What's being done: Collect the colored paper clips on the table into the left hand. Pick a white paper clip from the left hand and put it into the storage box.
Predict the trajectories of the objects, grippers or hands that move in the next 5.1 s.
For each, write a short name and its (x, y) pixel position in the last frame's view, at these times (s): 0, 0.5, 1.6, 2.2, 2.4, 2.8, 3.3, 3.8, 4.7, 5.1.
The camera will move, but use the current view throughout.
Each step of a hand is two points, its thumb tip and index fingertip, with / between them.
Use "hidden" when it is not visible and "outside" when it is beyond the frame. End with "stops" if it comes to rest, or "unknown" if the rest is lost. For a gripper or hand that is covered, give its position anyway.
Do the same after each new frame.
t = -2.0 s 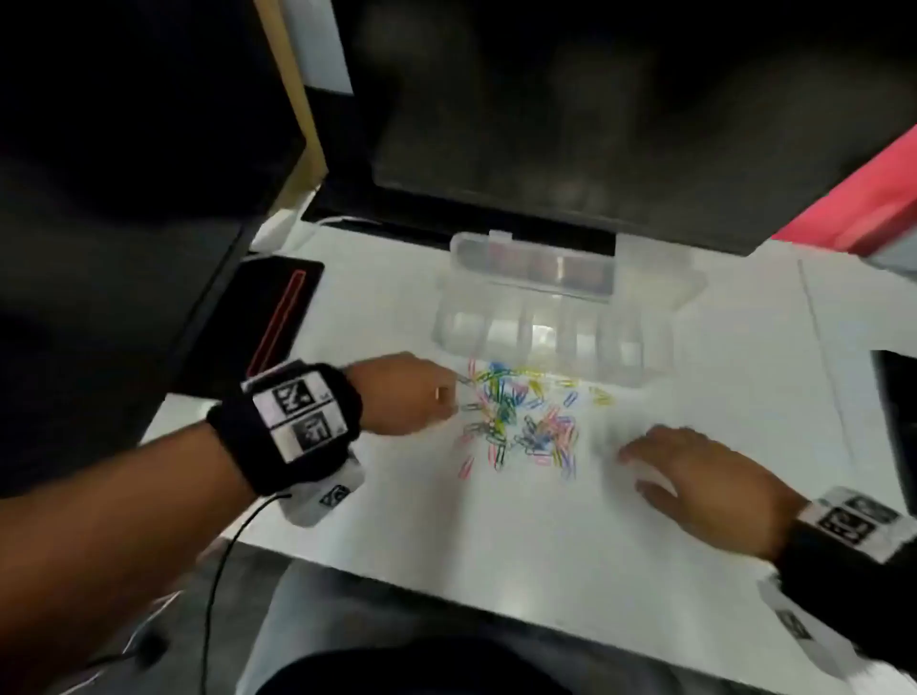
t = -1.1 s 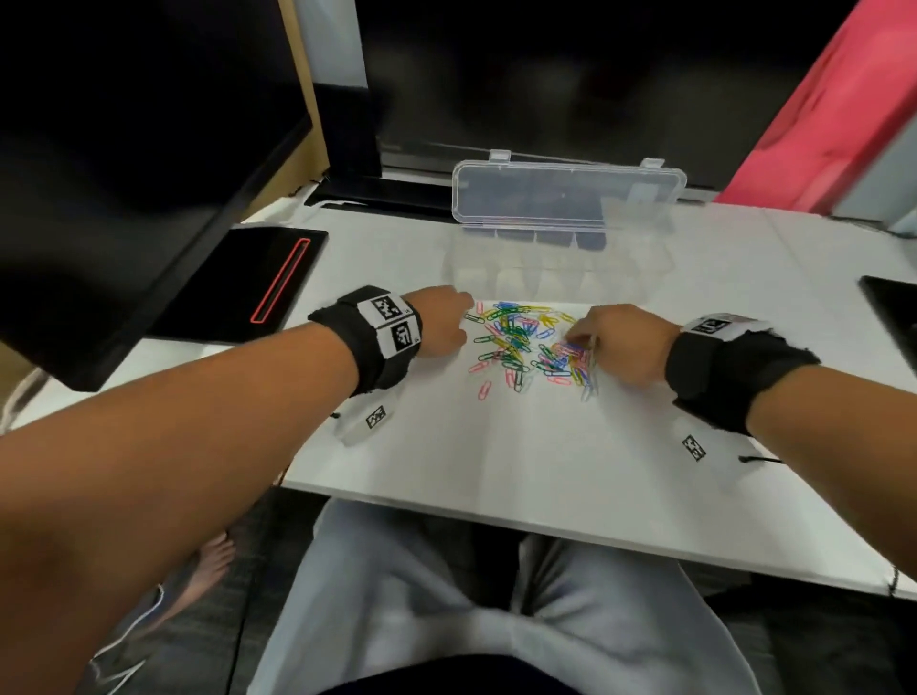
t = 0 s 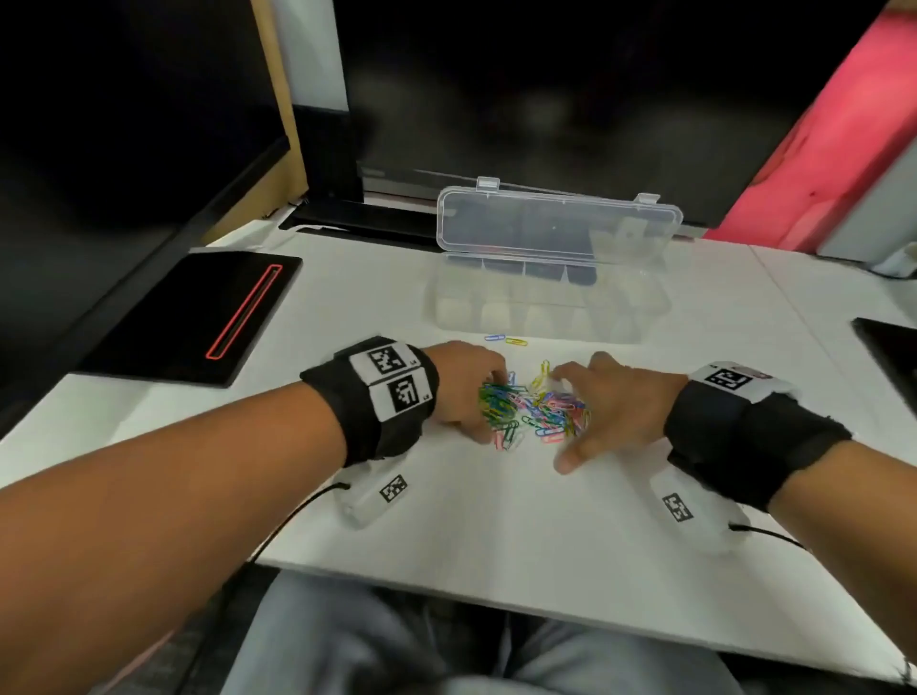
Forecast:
bunch of colored paper clips: (530, 410) (524, 407) (526, 340) (454, 340) (453, 338) (455, 343) (496, 367) stops
small bunch of colored paper clips: hidden hidden hidden (522, 399) (522, 404) (517, 400) (501, 338) hidden hidden hidden
white paper clips: hidden hidden hidden hidden hidden hidden hidden hidden (498, 338) (518, 311)
left hand: (489, 438)/(501, 378) (479, 415)/(475, 397) (499, 315)/(547, 334) (448, 311)/(480, 293) (446, 308)/(480, 291) (447, 309)/(482, 296) (492, 338)/(521, 322) (480, 322)/(517, 308) (481, 326)/(522, 314) (482, 324)/(524, 310)
right hand: (558, 474)/(551, 375) (531, 450)/(536, 378) (514, 368)/(510, 354) (534, 451)/(521, 340) (515, 462)/(497, 362) (523, 408)/(509, 399) (494, 359)/(475, 342) (518, 346)/(505, 338) (498, 346)/(489, 347) (516, 330)/(497, 313)

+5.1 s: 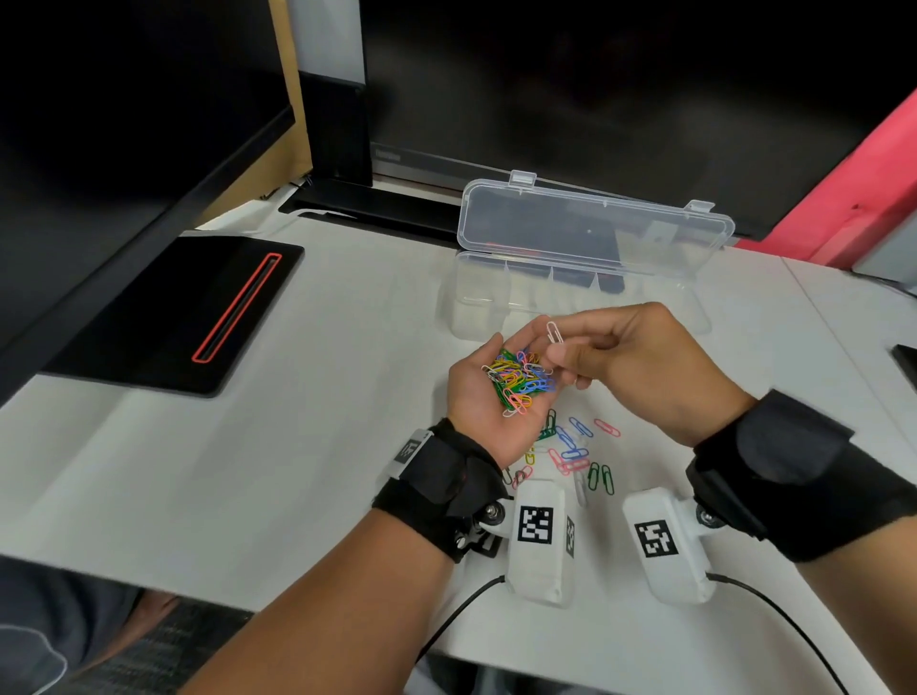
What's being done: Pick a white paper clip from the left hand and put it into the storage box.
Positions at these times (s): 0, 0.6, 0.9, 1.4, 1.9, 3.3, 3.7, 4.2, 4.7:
bunch of colored paper clips: (517, 380) (519, 379) (519, 378) (522, 379) (519, 399) (512, 375) (517, 372) stops
white paper clips: (555, 332) (541, 365) (548, 354) (636, 327) (493, 368) hidden (626, 335) (600, 325) (574, 315)
left hand: (505, 338)/(556, 327) (505, 339)/(550, 327) (506, 335)/(553, 322) (510, 337)/(556, 328) (513, 349)/(535, 333) (495, 334)/(541, 318) stops
right hand: (550, 353)/(531, 334) (551, 364)/(544, 362) (558, 360)/(562, 365) (629, 322)/(629, 324) (496, 372)/(496, 378) (535, 352)/(523, 339) (617, 313)/(625, 320) (534, 372)/(526, 362) (583, 311)/(590, 323)

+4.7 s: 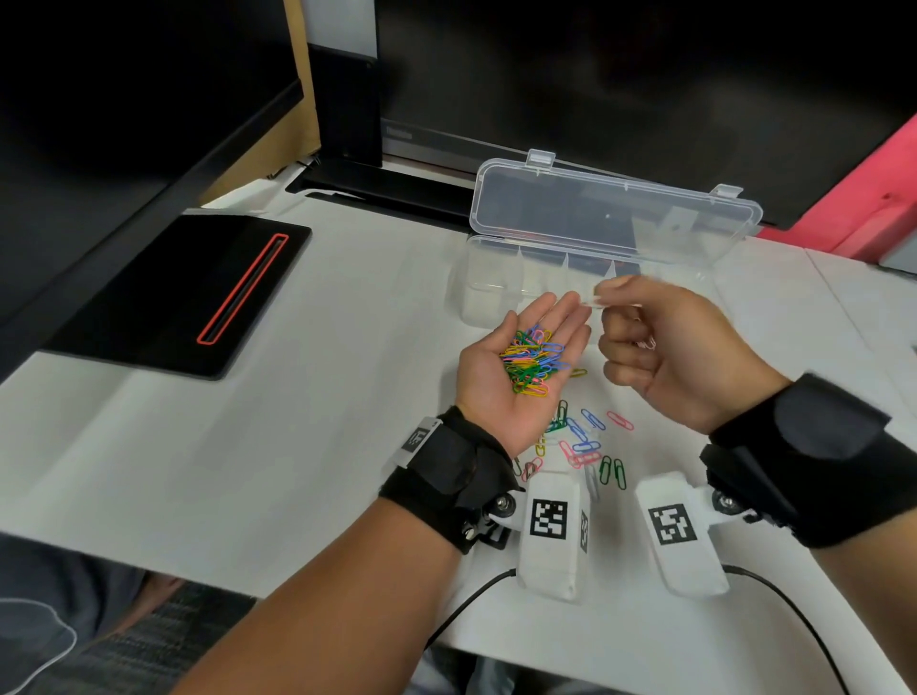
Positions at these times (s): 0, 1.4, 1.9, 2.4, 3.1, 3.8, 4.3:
white paper clips: (592, 304) hidden (559, 314) hidden hidden hidden hidden
left hand: (519, 317)/(560, 305) (516, 322)/(565, 323) (516, 321)/(570, 308) (518, 321)/(572, 315) (503, 321)/(551, 303) (517, 318)/(559, 306) (514, 322)/(559, 307)
right hand: (601, 300)/(609, 311) (520, 351)/(513, 345) (565, 295)/(549, 319) (546, 322)/(537, 329) (526, 388)/(516, 365) (553, 312)/(537, 296) (526, 356)/(511, 349)

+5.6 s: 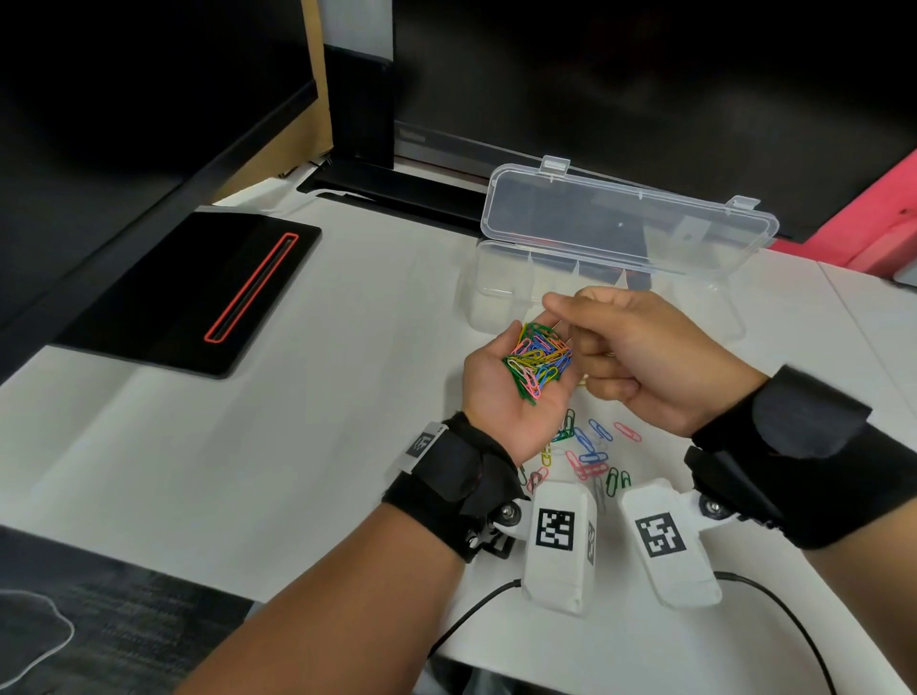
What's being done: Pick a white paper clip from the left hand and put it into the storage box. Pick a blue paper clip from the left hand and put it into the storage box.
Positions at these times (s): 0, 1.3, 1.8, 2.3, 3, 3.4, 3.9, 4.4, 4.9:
right hand: (546, 300)/(566, 328) (687, 267)/(694, 308) (798, 225)/(815, 273) (730, 222)/(717, 264) (542, 368)/(522, 362) (538, 358)/(520, 362) (563, 338)/(542, 314) (744, 279)/(729, 278) (594, 324)/(578, 321)

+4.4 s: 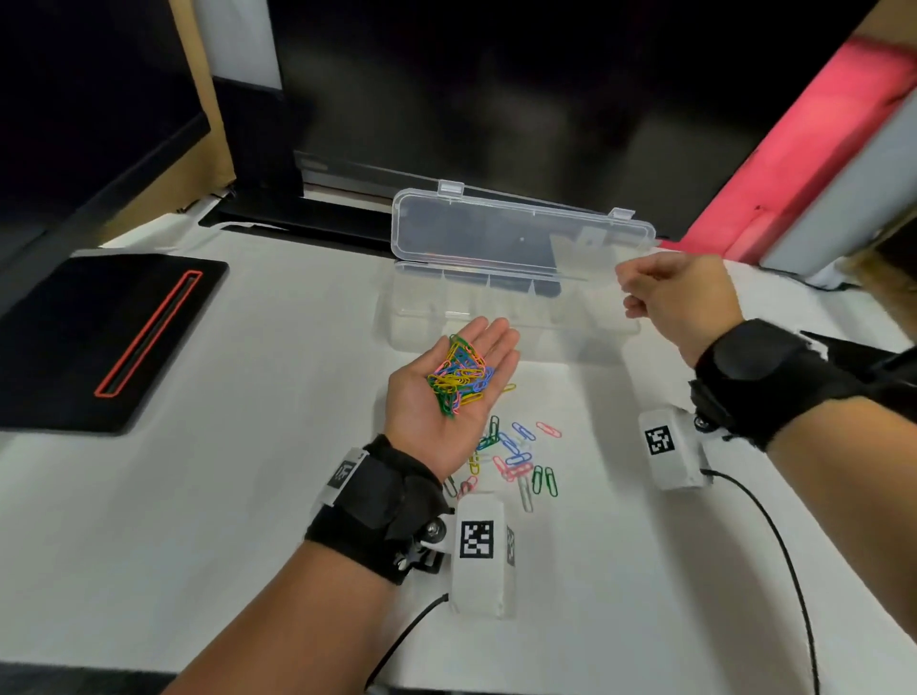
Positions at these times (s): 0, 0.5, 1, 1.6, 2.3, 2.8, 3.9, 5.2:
white paper clip: hidden hidden hidden hidden (456, 358) (562, 293) hidden hidden
left hand: (456, 341)/(493, 327) (439, 339)/(481, 322) (434, 345)/(469, 333) (434, 350)/(469, 339) (430, 344)/(469, 323) (442, 344)/(480, 328) stops
right hand: (630, 278)/(617, 279) (500, 334)/(486, 332) (454, 384)/(442, 365) (452, 386)/(441, 378) (457, 379)/(449, 357) (577, 296)/(556, 292) (485, 384)/(460, 360) (477, 373)/(472, 372)

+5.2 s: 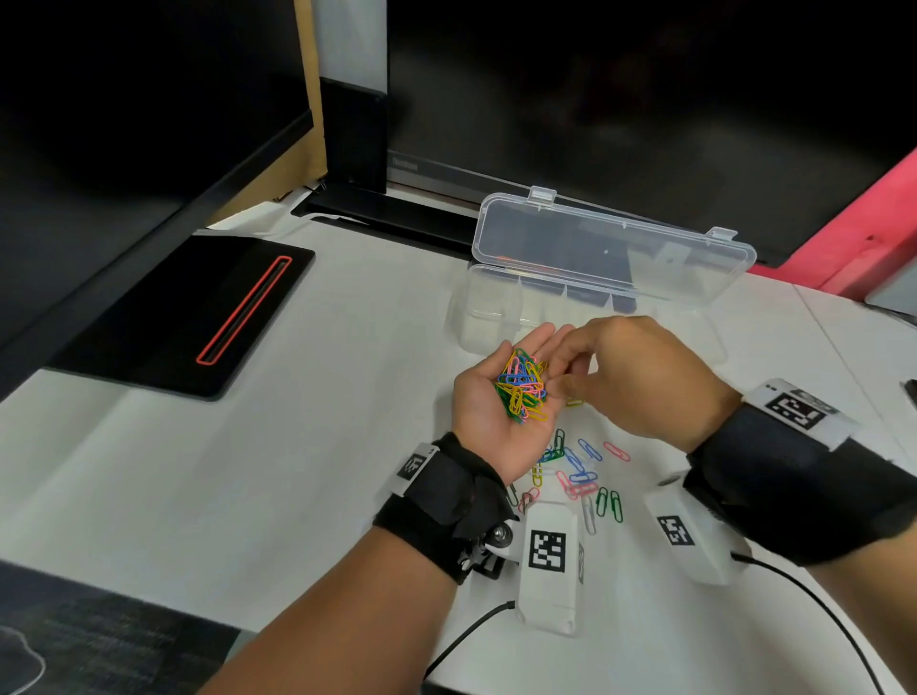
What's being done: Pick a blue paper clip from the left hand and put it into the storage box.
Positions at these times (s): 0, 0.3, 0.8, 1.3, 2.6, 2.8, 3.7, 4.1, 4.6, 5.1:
blue paper clip: hidden (568, 328) (524, 350) hidden hidden hidden hidden hidden (618, 335) hidden
right hand: (550, 384)/(546, 382) (582, 325)/(564, 317) (521, 364)/(531, 374) (524, 385)/(523, 388) (599, 321)/(632, 326) (520, 384)/(531, 378) (612, 288)/(629, 329) (542, 361)/(538, 374) (602, 325)/(621, 328) (532, 375)/(528, 378)

